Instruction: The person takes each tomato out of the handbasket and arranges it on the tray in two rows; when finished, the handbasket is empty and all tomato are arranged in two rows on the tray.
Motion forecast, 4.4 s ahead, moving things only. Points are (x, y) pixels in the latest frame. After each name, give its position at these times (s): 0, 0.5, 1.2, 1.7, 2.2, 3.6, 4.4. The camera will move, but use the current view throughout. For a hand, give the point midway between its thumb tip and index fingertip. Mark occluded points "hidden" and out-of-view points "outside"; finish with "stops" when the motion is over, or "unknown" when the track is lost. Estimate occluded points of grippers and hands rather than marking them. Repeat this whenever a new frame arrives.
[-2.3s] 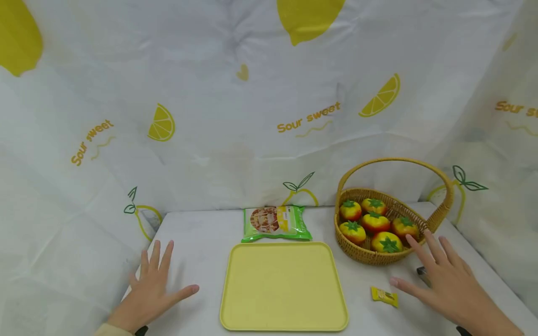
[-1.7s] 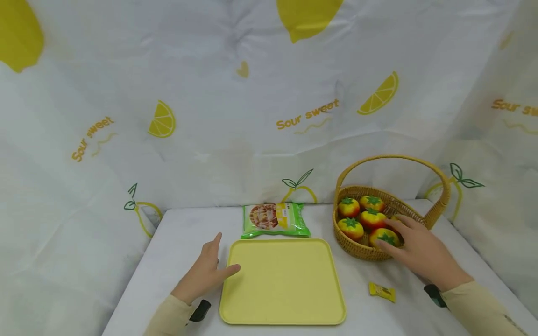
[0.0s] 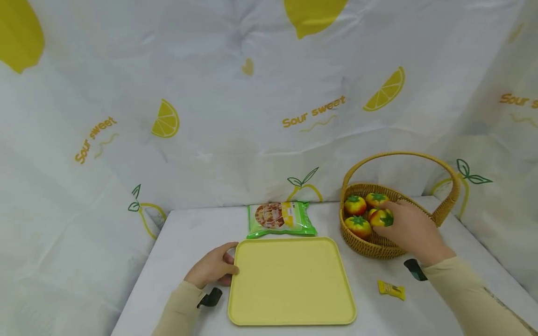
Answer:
yellow-red tomato: (382, 219) (332, 221) (266, 246) (255, 252) (252, 255) stops
right hand: (385, 220) (332, 220) (265, 244) (254, 251) (251, 253) (284, 238) (406, 220)

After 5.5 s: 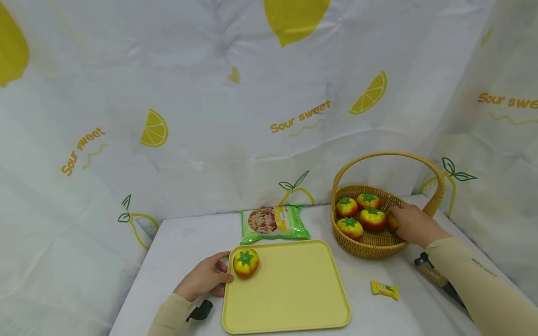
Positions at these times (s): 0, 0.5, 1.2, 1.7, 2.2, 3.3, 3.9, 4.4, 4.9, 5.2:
yellow-red tomato: (395, 219) (391, 214) (320, 230) (285, 249) (279, 257) stops
right hand: (404, 222) (395, 216) (321, 231) (283, 250) (278, 259) (276, 262) (293, 242) (353, 222) stops

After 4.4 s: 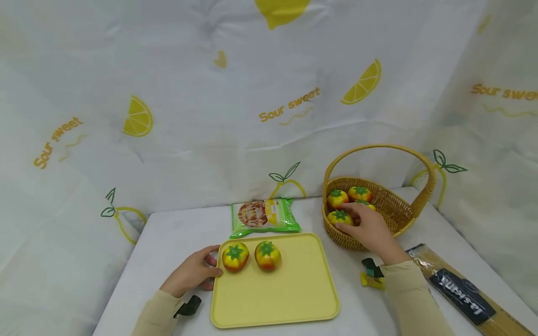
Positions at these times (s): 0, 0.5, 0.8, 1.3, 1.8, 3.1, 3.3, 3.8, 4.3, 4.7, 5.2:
yellow-red tomato: (340, 219) (341, 220) (341, 220) (344, 215) (322, 219) (301, 249) stops
right hand: (343, 216) (344, 217) (343, 217) (348, 213) (326, 222) (305, 251) (305, 251) (305, 250) (307, 248) (310, 245) (350, 214)

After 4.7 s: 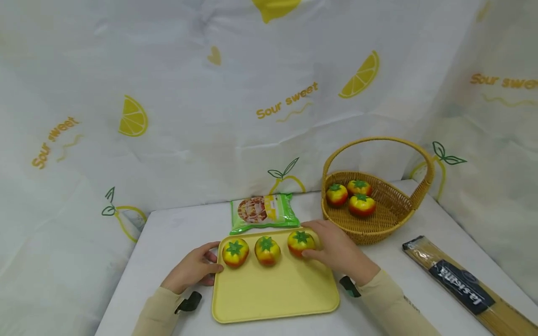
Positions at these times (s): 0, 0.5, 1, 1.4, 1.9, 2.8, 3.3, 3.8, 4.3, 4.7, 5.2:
yellow-red tomato: (361, 205) (361, 205) (362, 205) (362, 204) (362, 203) (334, 210) (277, 244) (239, 280) (235, 286) stops
right hand: (309, 240) (349, 209) (370, 203) (369, 202) (370, 202) (340, 208) (282, 243) (242, 281) (238, 288) stops

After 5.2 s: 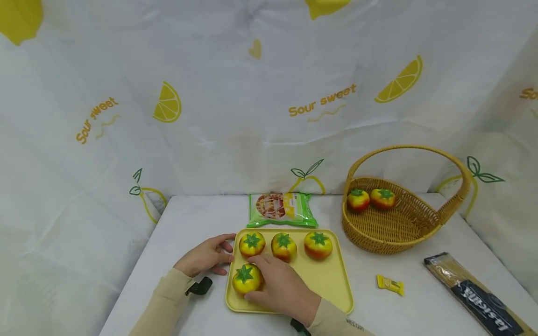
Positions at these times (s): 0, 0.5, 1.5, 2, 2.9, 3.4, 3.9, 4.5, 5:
yellow-red tomato: (382, 199) (382, 199) (382, 199) (382, 199) (380, 197) (381, 198) (386, 195) (358, 217) (322, 247)
right hand: (252, 281) (251, 279) (336, 230) (390, 196) (388, 197) (388, 199) (394, 195) (363, 218) (325, 249)

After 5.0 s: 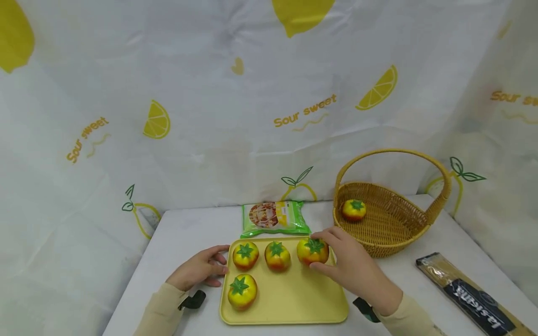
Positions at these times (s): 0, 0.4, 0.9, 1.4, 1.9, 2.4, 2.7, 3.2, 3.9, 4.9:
yellow-red tomato: (313, 252) (291, 273) (283, 287) stops
right hand: (317, 254) (295, 276) (285, 293) (283, 295) (283, 295) (284, 291) (284, 288) (309, 255) (361, 202) (359, 209)

